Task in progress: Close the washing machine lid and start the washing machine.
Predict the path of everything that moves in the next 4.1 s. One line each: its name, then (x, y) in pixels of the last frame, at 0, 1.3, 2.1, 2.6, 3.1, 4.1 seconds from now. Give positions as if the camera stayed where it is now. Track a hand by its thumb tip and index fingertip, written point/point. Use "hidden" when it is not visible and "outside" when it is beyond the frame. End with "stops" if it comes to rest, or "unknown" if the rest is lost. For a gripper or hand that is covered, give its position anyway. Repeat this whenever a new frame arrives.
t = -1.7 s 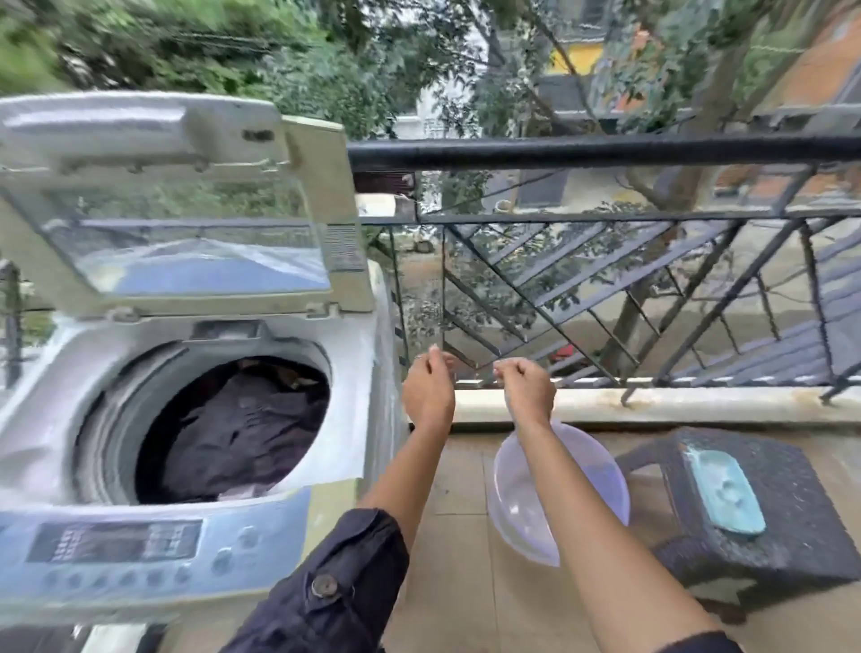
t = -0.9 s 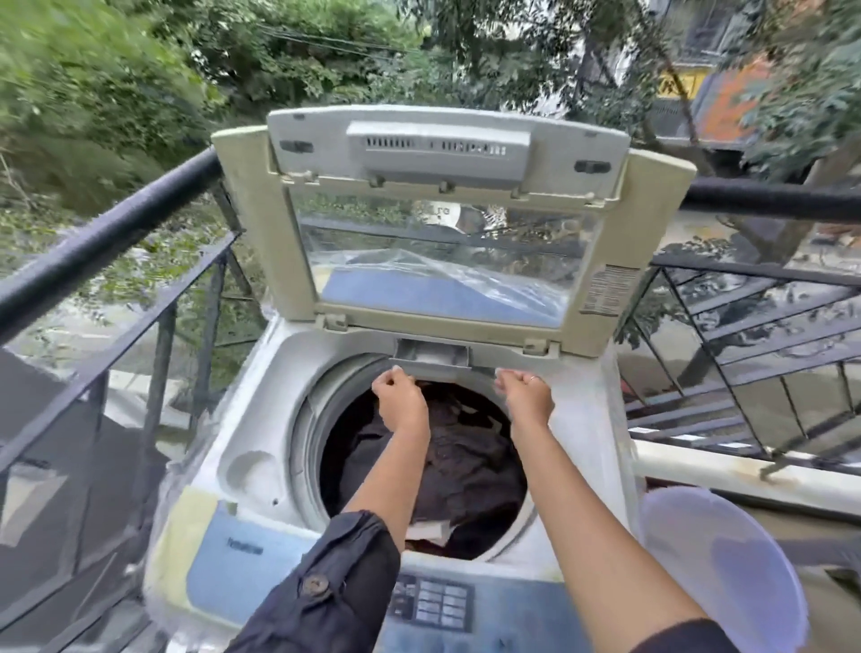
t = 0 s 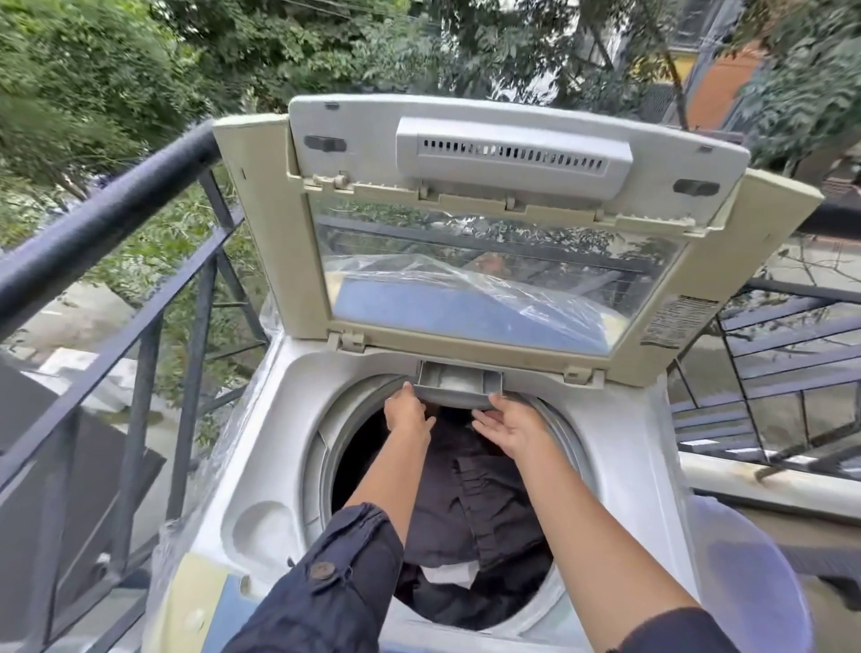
washing machine lid with glass window: (491, 245) (491, 245) (491, 245) (500, 263) (491, 262) (498, 303)
grey detergent drawer: (457, 385) (454, 377) (480, 384) stops
left hand: (410, 386)/(418, 388) (414, 357)/(408, 370) (418, 256)/(422, 275) (436, 85)/(412, 191) (439, 107)/(405, 194) (435, 232)/(373, 253)
right hand: (485, 400)/(484, 401) (487, 379)/(486, 387) (561, 273)/(550, 292) (635, 108)/(584, 193) (586, 119)/(560, 185) (589, 239)/(590, 266)

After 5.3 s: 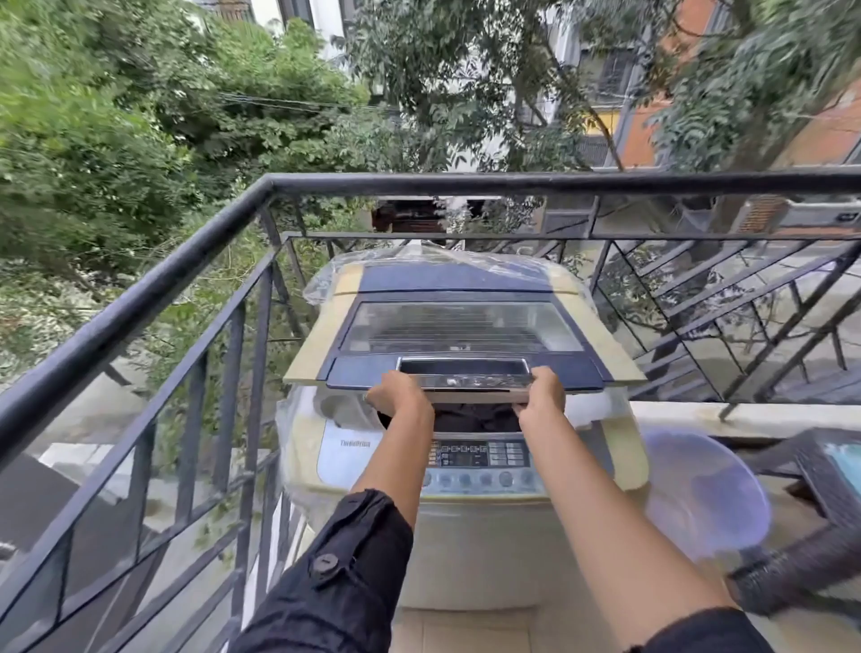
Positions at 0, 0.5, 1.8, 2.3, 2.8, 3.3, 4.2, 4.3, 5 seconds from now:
washing machine lid with glass window: (461, 334) (463, 349) stops
left hand: (391, 380)/(384, 389) (388, 401)/(373, 434) (403, 424)/(395, 415) (399, 437)/(406, 415) stops
right hand: (530, 376)/(523, 382) (529, 404)/(523, 418) (541, 433)/(531, 427) (560, 484)/(559, 448) (570, 505)/(574, 470) (567, 495)/(569, 467) (556, 484)/(563, 457) (554, 483)/(566, 455) (547, 466)/(556, 452)

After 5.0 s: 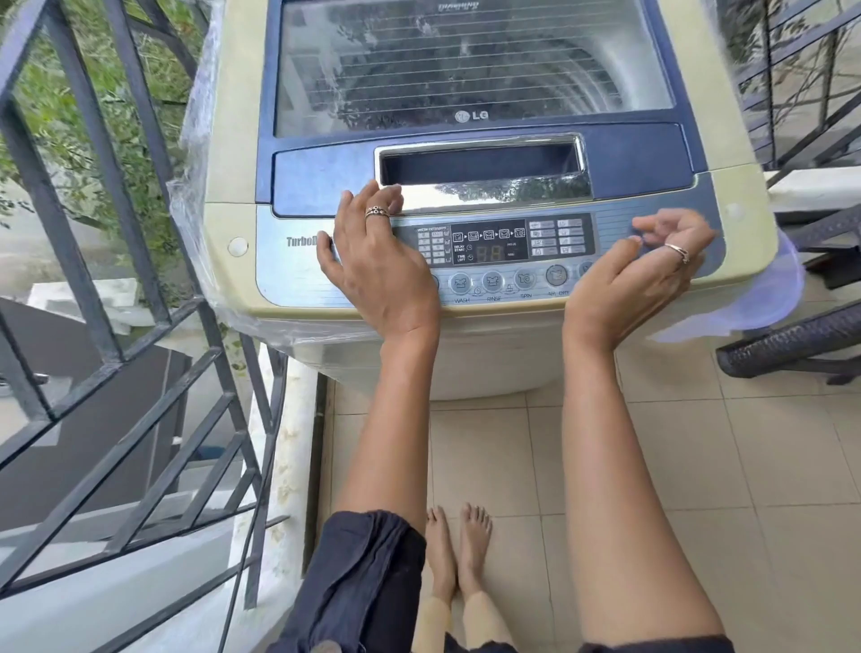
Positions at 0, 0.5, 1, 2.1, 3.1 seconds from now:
left hand: (382, 232)/(394, 197) (378, 236)/(391, 194) (377, 242)/(386, 192) (376, 242)/(385, 191) (388, 197)/(371, 152)
right hand: (630, 252)/(646, 228) (627, 261)/(647, 230) (626, 263)/(650, 235) (625, 264)/(649, 234) (587, 207)/(595, 174)

